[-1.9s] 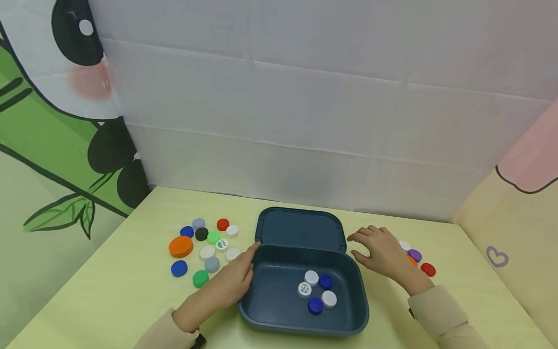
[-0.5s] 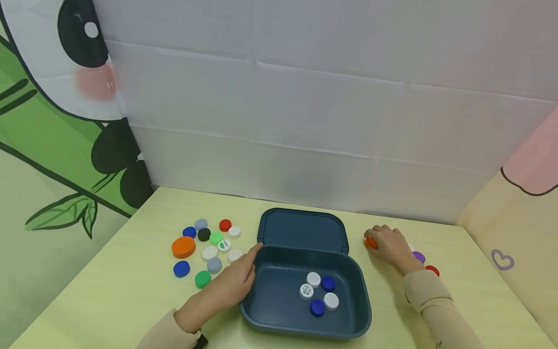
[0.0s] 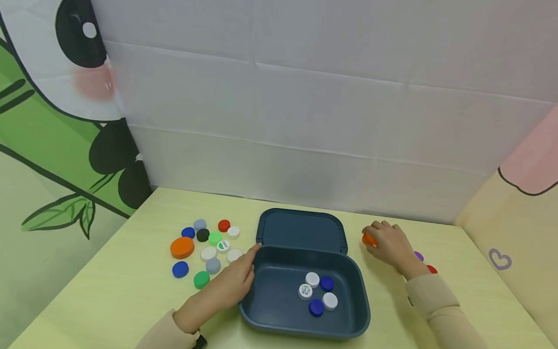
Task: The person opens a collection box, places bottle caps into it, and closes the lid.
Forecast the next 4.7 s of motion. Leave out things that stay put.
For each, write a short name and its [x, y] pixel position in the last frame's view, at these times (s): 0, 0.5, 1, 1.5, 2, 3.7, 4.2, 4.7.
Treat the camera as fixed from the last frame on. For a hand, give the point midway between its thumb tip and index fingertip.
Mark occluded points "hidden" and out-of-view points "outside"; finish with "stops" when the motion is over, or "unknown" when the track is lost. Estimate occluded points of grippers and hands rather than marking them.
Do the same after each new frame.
small orange bottle cap: [369, 239] [353, 245] [327, 286] [321, 290] stops
right hand: [356, 240] [341, 247] [315, 286] [310, 293] [311, 287] [392, 262] stops

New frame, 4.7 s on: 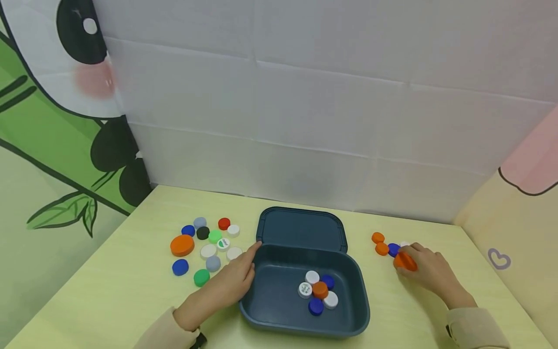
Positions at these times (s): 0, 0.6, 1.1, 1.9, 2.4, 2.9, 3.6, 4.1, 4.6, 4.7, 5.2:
large orange bottle cap: [405, 262] [380, 251] [335, 262] [299, 299] stops
right hand: [390, 260] [366, 250] [319, 264] [285, 304] [282, 305] [301, 275] [354, 239] [367, 243] stops

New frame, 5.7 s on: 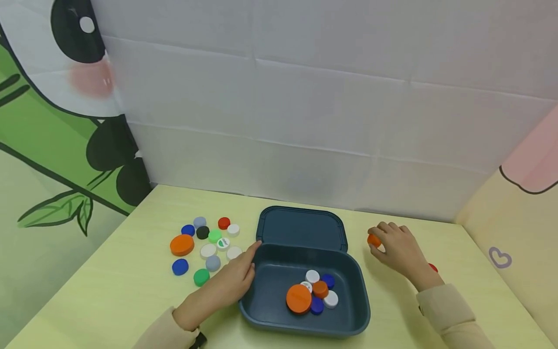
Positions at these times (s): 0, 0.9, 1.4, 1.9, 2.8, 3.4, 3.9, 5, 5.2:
small orange bottle cap: [374, 240] [331, 296] [327, 321] [326, 325] stops
right hand: [362, 240] [318, 297] [314, 323] [313, 329] [316, 300] [354, 255] [378, 250] [384, 256] [383, 254]

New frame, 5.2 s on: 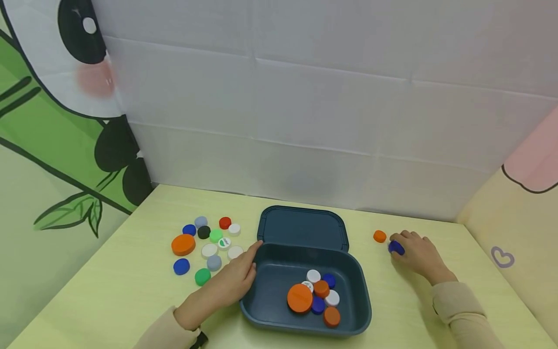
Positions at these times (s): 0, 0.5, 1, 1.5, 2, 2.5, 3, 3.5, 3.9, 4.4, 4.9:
blue bottle cap: [397, 248] [386, 239] [345, 243] [314, 259] [303, 275] stops
right hand: [383, 246] [372, 239] [333, 243] [301, 262] [291, 275] [290, 277] [295, 271] [319, 246] [347, 233] [365, 232] [369, 234]

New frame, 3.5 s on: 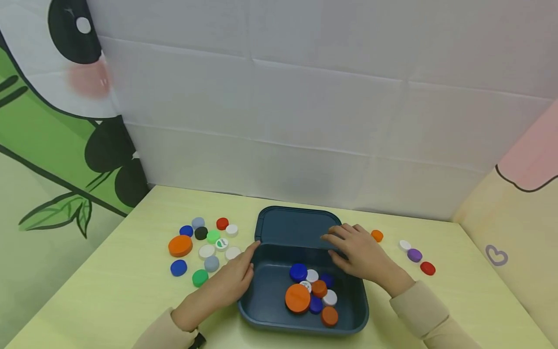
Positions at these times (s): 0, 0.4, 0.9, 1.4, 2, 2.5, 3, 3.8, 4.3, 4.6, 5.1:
small orange bottle cap: [377, 236] [376, 236] [376, 236] [376, 235] [379, 239] [374, 235] [345, 246] [315, 278] stops
right hand: [317, 246] [344, 233] [362, 232] [366, 234] [368, 238] [362, 236] [332, 246] [304, 279] [304, 280] [306, 279] [312, 272]

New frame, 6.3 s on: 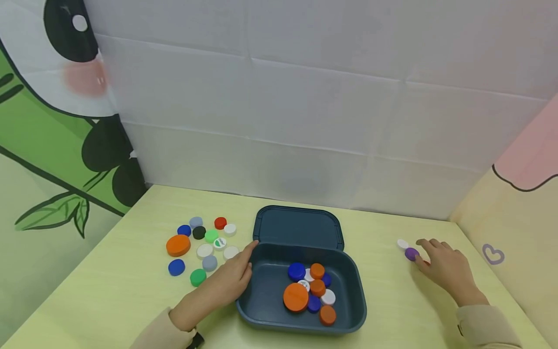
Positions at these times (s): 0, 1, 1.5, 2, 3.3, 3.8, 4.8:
red bottle cap: hidden [425, 266] [417, 257] [381, 251] [333, 286] [337, 288] [339, 290]
right hand: [407, 250] [412, 264] [403, 256] [372, 251] [323, 288] [323, 287] [361, 248]

